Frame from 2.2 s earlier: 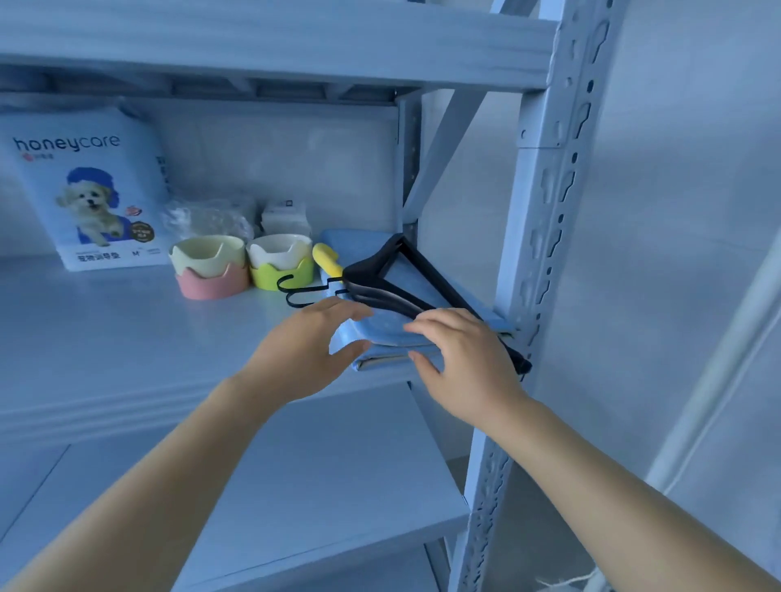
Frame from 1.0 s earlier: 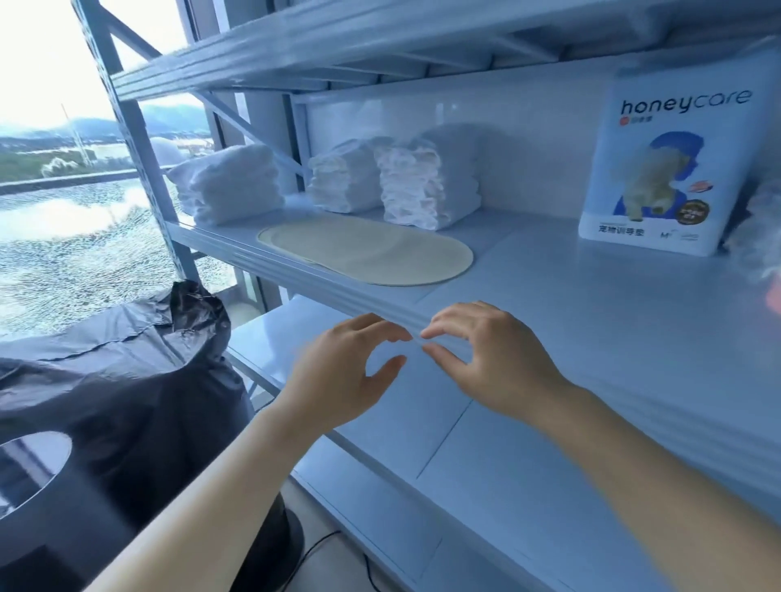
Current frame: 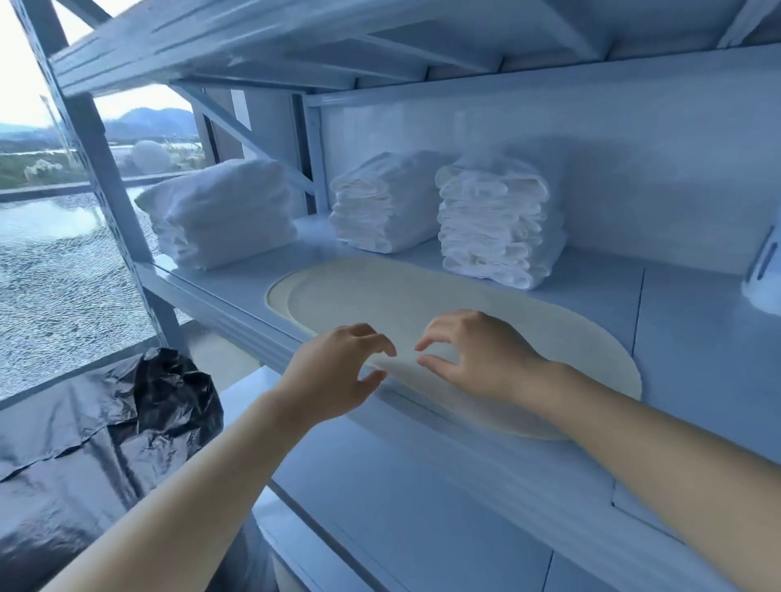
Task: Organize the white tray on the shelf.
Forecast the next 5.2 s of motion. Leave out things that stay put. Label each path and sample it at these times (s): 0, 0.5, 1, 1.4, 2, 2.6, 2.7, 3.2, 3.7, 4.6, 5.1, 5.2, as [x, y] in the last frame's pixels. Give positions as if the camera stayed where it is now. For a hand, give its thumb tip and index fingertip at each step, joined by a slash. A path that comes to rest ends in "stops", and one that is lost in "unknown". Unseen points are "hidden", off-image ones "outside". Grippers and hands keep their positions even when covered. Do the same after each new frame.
cream oval flexible tray mats: [449, 330] [449, 330] [449, 330] [446, 336] [451, 338] [425, 334] [427, 335] [422, 333] [414, 335] stops
left hand: [388, 364]/[399, 349] [374, 330]/[386, 332] [324, 293]/[331, 293] [323, 282]/[336, 276] [323, 267]/[323, 258] [304, 268]/[307, 255] [305, 270]/[311, 253] [300, 269]/[305, 250] [315, 277]/[327, 247] [357, 328]/[372, 319] [365, 330]/[381, 318] [354, 332]/[372, 320]
right hand: [417, 354]/[416, 348] [397, 347]/[403, 334] [352, 318]/[361, 303] [353, 312]/[366, 293] [358, 307]/[367, 288] [348, 302]/[357, 291] [349, 302]/[359, 292] [358, 304]/[367, 295] [372, 309]/[380, 298] [394, 317]/[397, 307] [410, 314]/[407, 309] [412, 315]/[408, 311]

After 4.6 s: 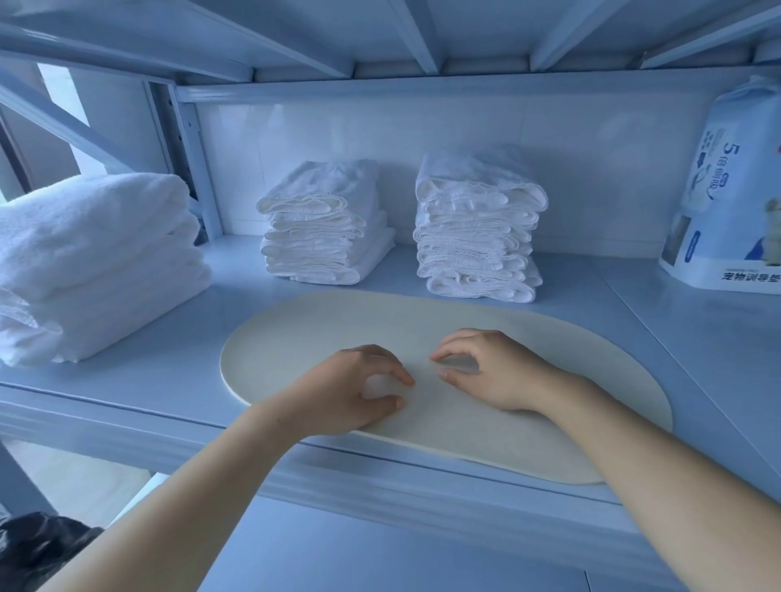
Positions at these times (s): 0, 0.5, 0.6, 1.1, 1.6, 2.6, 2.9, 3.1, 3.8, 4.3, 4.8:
cream oval flexible tray mats: [437, 378] [437, 378] [437, 378] [437, 378] [440, 381] [427, 360] [434, 377] [436, 380] [424, 398] [401, 356] [455, 306]
left hand: [402, 401]/[416, 382] [415, 400]/[425, 378] [419, 412]/[423, 385] [419, 453]/[444, 399] [464, 460]/[465, 417] [388, 385]/[406, 363] [357, 367]/[383, 336] [344, 354]/[376, 318] [332, 343]/[355, 319] [361, 316]/[346, 261] [456, 261]/[471, 234]
right hand: [436, 371]/[428, 356] [454, 363]/[441, 355] [457, 363]/[443, 358] [483, 372]/[465, 369] [500, 380]/[481, 380] [517, 376]/[495, 369] [517, 373]/[478, 333] [496, 367]/[460, 316] [414, 362]/[389, 326] [392, 270]/[391, 266] [510, 262]/[530, 248]

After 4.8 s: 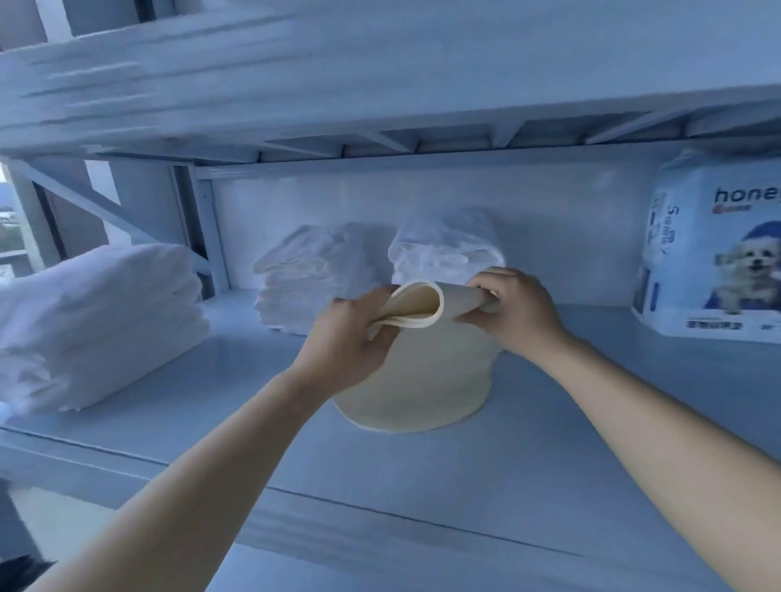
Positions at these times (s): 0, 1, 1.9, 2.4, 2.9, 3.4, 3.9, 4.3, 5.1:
cream oval flexible tray mats: [421, 356] [542, 431] [539, 449] [625, 478] [621, 481] [698, 475] outside outside outside
left hand: [394, 320]/[407, 297] [615, 489]/[612, 465] [521, 390]/[527, 372] [596, 399]/[588, 388] [586, 389]/[544, 369] [620, 373]/[614, 342] [708, 358]/[678, 325] [746, 372]/[764, 342] [743, 342]/[732, 319]
right hand: [454, 318]/[471, 306] [660, 448]/[636, 438] [578, 395]/[585, 363] [693, 423]/[703, 396] [695, 422]/[695, 384] [769, 417]/[765, 390] outside outside outside

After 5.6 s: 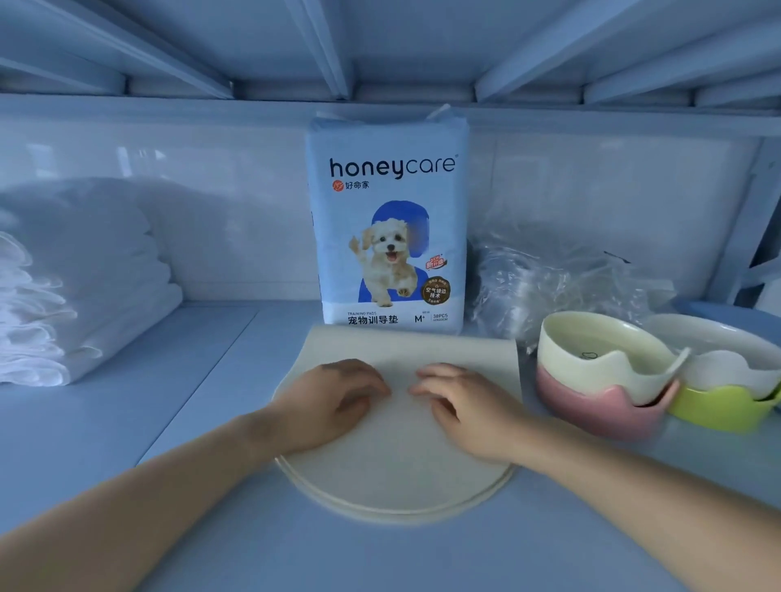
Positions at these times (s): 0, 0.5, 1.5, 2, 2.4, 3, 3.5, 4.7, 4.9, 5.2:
cream oval flexible tray mats: [400, 417] [405, 411] [403, 388] [405, 390] [406, 377] [408, 385] [406, 398] [413, 409] [403, 402] [401, 404]
left hand: [373, 397]/[393, 388] [393, 477]/[409, 435] [406, 472]/[422, 439] [307, 440]/[360, 411] [330, 432]/[386, 398] [374, 458]/[386, 442] [388, 471]/[404, 455] [367, 358]/[371, 324] [370, 340]/[369, 295] [385, 367]/[391, 337]
right hand: [431, 394]/[407, 384] [442, 470]/[407, 429] [496, 454]/[452, 452] [504, 432]/[452, 419] [518, 415]/[468, 393] [470, 461]/[449, 440] [471, 481]/[455, 441] [441, 358]/[438, 324] [432, 332]/[428, 308] [431, 340]/[427, 307]

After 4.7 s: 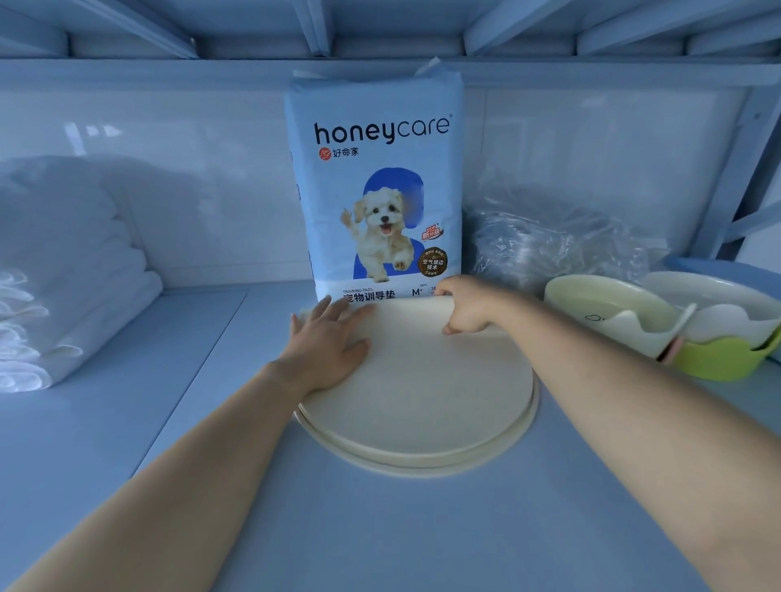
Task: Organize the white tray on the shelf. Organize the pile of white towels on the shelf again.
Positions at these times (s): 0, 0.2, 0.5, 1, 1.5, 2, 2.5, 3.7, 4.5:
cream oval flexible tray mats: [417, 385] [408, 379] [405, 381] [406, 381] [404, 368] [404, 368] [404, 368] hidden hidden
left hand: [368, 337]/[369, 302] [370, 319]/[365, 272] [387, 345]/[390, 314] [392, 355]/[394, 337] [345, 390]/[354, 388] [346, 412]/[352, 381] outside unknown
right hand: [442, 331]/[436, 298] [432, 305]/[426, 282] [431, 314]/[424, 280] [433, 338]/[416, 326] [418, 358]/[408, 334] [378, 391]/[374, 377] outside outside outside

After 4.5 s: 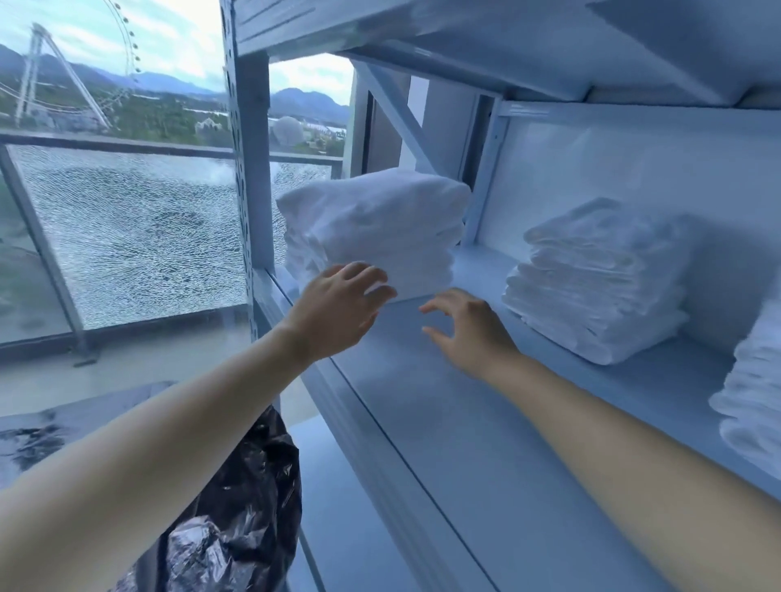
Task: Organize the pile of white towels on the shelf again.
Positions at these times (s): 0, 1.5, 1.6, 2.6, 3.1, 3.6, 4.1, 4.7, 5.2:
left hand: [369, 315]/[387, 296] [357, 268]/[372, 261] [356, 269]/[373, 261] [346, 287]/[360, 291] [427, 305]/[449, 275] [556, 320]/[571, 293] [552, 351]/[586, 320] [539, 335]/[580, 317] [543, 337]/[595, 305]
right hand: [426, 329]/[421, 312] [401, 294]/[403, 250] [402, 294]/[404, 249] [399, 293]/[401, 248] [485, 300]/[486, 263] [601, 350]/[602, 315] [602, 352]/[603, 313] [616, 354]/[601, 327] [621, 365]/[614, 328]

